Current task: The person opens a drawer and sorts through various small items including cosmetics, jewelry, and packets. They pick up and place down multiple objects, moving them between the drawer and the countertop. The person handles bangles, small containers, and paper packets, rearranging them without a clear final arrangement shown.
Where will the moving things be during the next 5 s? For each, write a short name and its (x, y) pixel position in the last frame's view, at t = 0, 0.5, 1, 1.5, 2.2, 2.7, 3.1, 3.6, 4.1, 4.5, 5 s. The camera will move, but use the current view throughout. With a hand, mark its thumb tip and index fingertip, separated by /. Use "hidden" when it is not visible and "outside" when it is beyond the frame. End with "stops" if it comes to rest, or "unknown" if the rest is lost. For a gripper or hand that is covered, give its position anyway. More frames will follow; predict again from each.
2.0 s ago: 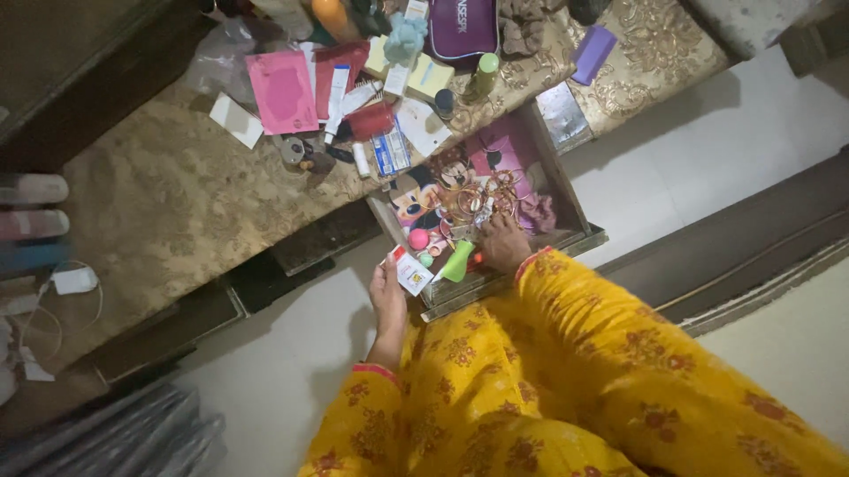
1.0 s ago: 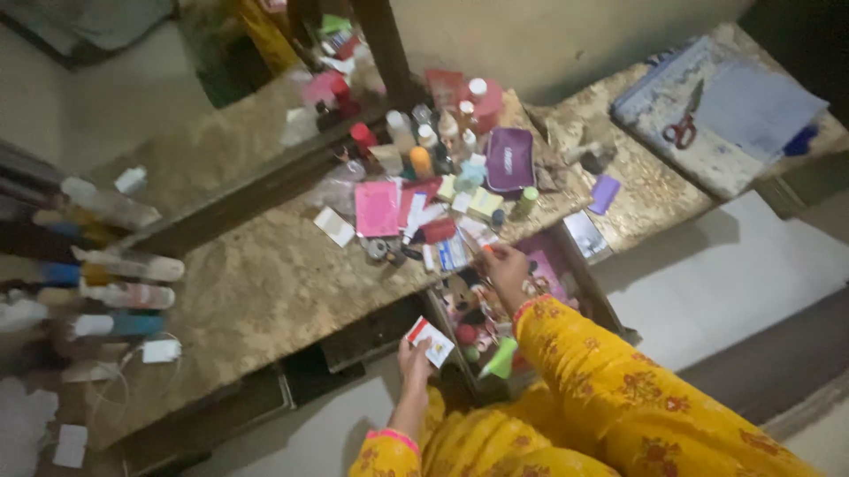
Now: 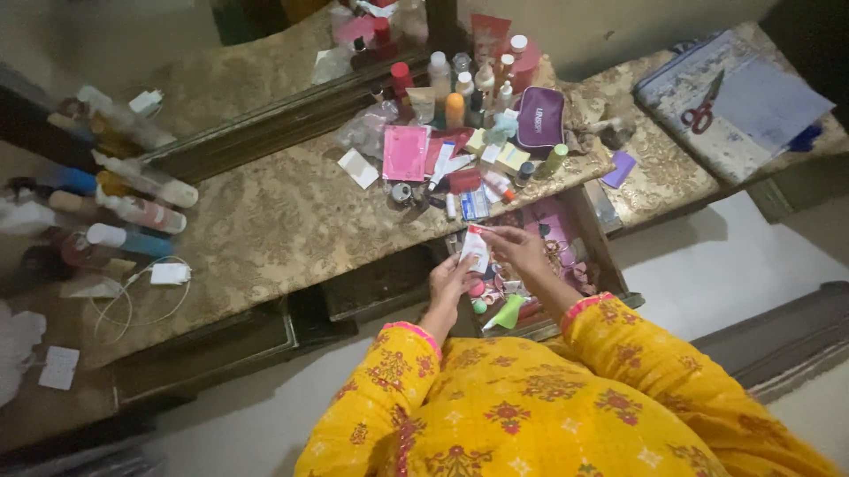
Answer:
white and red sachet: (475, 248) (399, 219) (365, 177) stops
round pink container: (476, 289) (476, 289) (476, 289) (476, 289) (472, 273) (404, 242) (363, 194) stops
small jar with green lid: (479, 306) (479, 306) (479, 306) (479, 306) (479, 306) (479, 306) (479, 306) (458, 263) (353, 190) (359, 172) (358, 177)
left hand: (471, 258)/(471, 253) (395, 237)/(393, 233) (351, 203)/(334, 200) (438, 294)/(441, 289) (436, 298)/(439, 295) (400, 249)/(402, 251) (357, 202)/(350, 201) (405, 270)/(413, 273) (361, 201)/(341, 186) (359, 189)/(341, 158) (361, 191)/(338, 167)
right hand: (487, 236)/(484, 233) (469, 227)/(468, 215) (524, 266)/(526, 260) (468, 295)/(475, 284) (476, 290)/(479, 282) (487, 277)/(492, 262) (477, 322)/(469, 303) (450, 271)/(462, 259) (409, 221)/(422, 191) (443, 249)/(457, 230) (452, 252)/(466, 236)

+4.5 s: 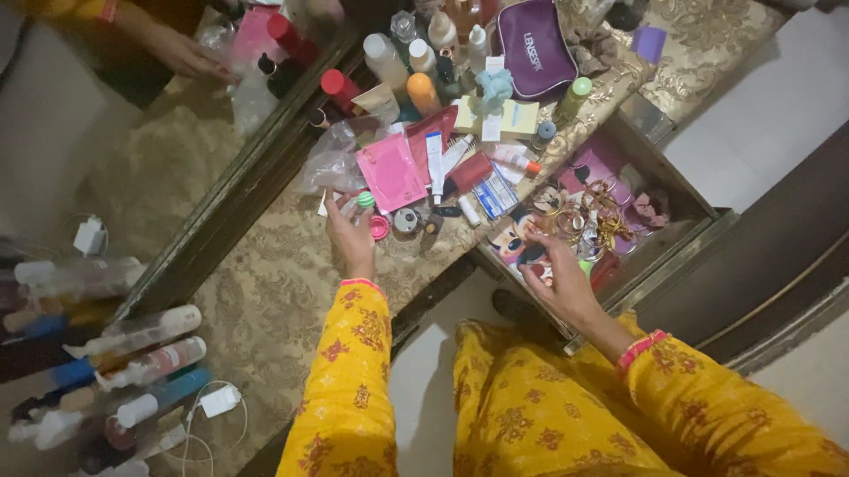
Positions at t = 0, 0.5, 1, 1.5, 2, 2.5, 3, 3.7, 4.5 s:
small jar with green lid: (365, 200) (368, 209) (384, 193) stops
green comb: (585, 268) (585, 268) (585, 268) (588, 292) (585, 269) (591, 227) (649, 58) (633, 72) (633, 72)
left hand: (372, 212)/(331, 182) (375, 214)/(331, 194) (551, 298)/(549, 292) (566, 315)/(563, 304) (575, 291)/(572, 282) (578, 253)/(552, 241) (538, 312)/(532, 300) (577, 316)/(569, 307) (552, 325)/(546, 317)
right hand: (521, 269)/(530, 234) (534, 267)/(542, 235) (634, 262)/(632, 249) (623, 295)/(598, 282) (619, 286)/(611, 281) (634, 250)/(620, 253) (660, 96)/(654, 94) (603, 236)/(605, 226) (579, 214)/(586, 187)

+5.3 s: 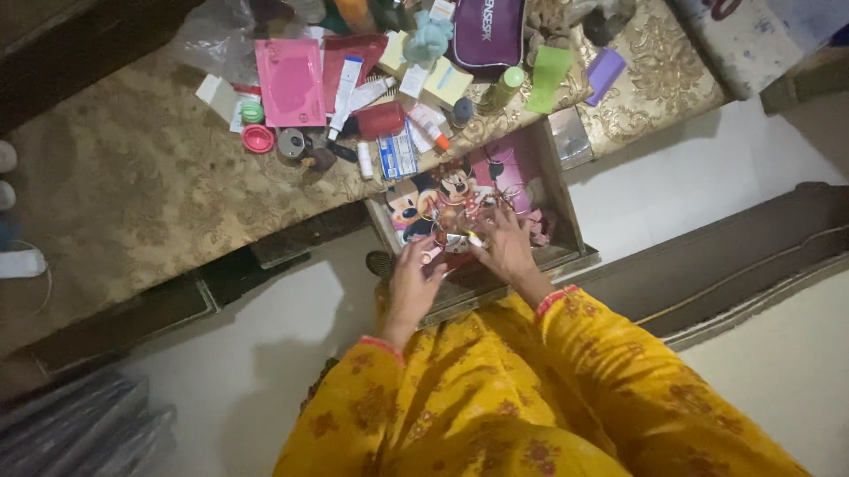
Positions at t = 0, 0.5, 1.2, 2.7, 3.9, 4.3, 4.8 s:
bunch of gold bangles: (458, 225) (415, 248) (419, 256) (425, 265) (454, 229) (432, 248) (417, 266)
left hand: (442, 268)/(429, 238) (422, 259)/(421, 266) (416, 260)/(424, 261) (429, 268)/(432, 264) (437, 211)/(454, 211) (433, 236)/(434, 236) (428, 269)/(431, 265)
right hand: (473, 249)/(473, 224) (465, 209)/(468, 189) (480, 210)/(498, 198) (516, 213)/(529, 204) (466, 259)/(460, 244) (548, 214)/(547, 202) (508, 237)/(516, 213)

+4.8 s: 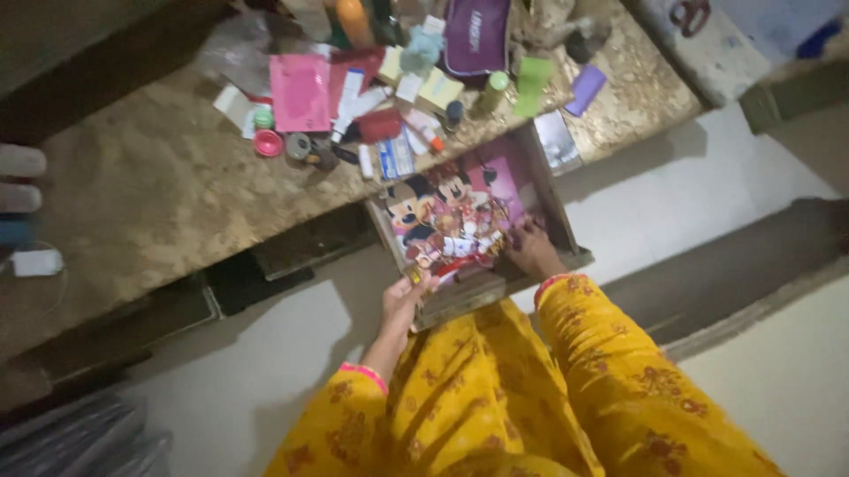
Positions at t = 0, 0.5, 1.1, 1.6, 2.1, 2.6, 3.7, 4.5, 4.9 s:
bunch of gold bangles: (417, 276) (420, 271) (385, 242) (394, 261) (385, 265) (408, 258) (413, 251) (416, 252) (413, 273)
dusty pink scrunchie: (520, 235) (457, 173) (342, 74) stops
left hand: (426, 278)/(430, 275) (415, 262)/(422, 258) (390, 246)/(401, 240) (396, 264)/(407, 257) (378, 275)/(392, 271) (405, 248)/(413, 249) (412, 233)/(414, 232) (427, 250)/(427, 248) (426, 273)/(427, 272)
right hand: (505, 251)/(512, 228) (443, 219)/(455, 174) (495, 182)/(493, 162) (465, 251)/(463, 235) (420, 244)/(427, 220) (451, 217)/(455, 212) (474, 206)/(484, 183) (522, 238)/(535, 219) (530, 232)/(528, 226)

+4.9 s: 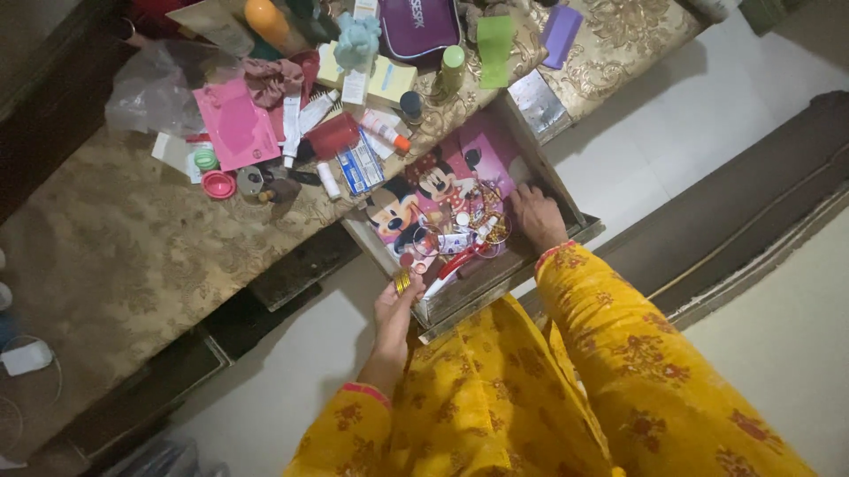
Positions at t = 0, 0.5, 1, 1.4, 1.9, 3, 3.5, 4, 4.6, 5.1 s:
bunch of gold bangles: (405, 281) (423, 282) (409, 288) (406, 289) (406, 277) (419, 274) (413, 271) (407, 286) (413, 282) (426, 271)
blue pill blister pack: (454, 242) (454, 242) (454, 242) (450, 188) (463, 177) (495, 176) stops
red plastic clip: (456, 262) (456, 262) (456, 262) (456, 228) (455, 179) (492, 202) stops
left hand: (418, 280)/(419, 275) (425, 268)/(428, 266) (407, 280)/(409, 277) (405, 283)/(407, 278) (409, 273)/(411, 265) (426, 274)/(423, 265) (419, 269)/(415, 262) (414, 285)/(412, 276) (420, 279)/(417, 272) (418, 260)/(418, 258)
right hand: (524, 206)/(520, 199) (492, 207)/(496, 192) (458, 275)/(450, 268) (480, 241)/(466, 207) (445, 219)/(432, 211) (466, 225)/(475, 211) (483, 236)/(488, 227) (508, 198)/(526, 206) (495, 208)/(508, 211) (448, 262)/(448, 250)

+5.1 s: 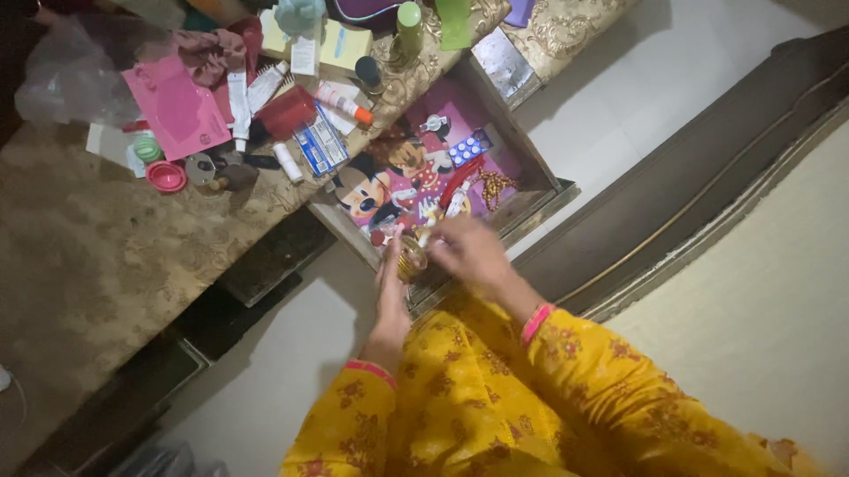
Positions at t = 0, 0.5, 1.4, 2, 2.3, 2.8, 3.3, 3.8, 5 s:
bunch of gold bangles: (409, 257) (393, 262) (420, 244) (422, 251) (402, 266) (421, 295) (430, 304) (429, 306) (432, 297)
left hand: (399, 246)/(399, 244) (401, 262)/(394, 256) (429, 249)/(421, 233) (392, 240)/(408, 221) (401, 243)/(396, 219) (435, 280)/(443, 263) (434, 292)/(429, 260) (435, 282)/(436, 250) (466, 312)/(446, 250)
right hand: (429, 245)/(429, 233) (446, 224)/(440, 211) (471, 229)/(467, 213) (445, 299)/(432, 281) (447, 315)/(435, 280) (438, 347)/(384, 292) (452, 358)/(386, 291) (451, 355)/(387, 296) (446, 347)/(384, 297)

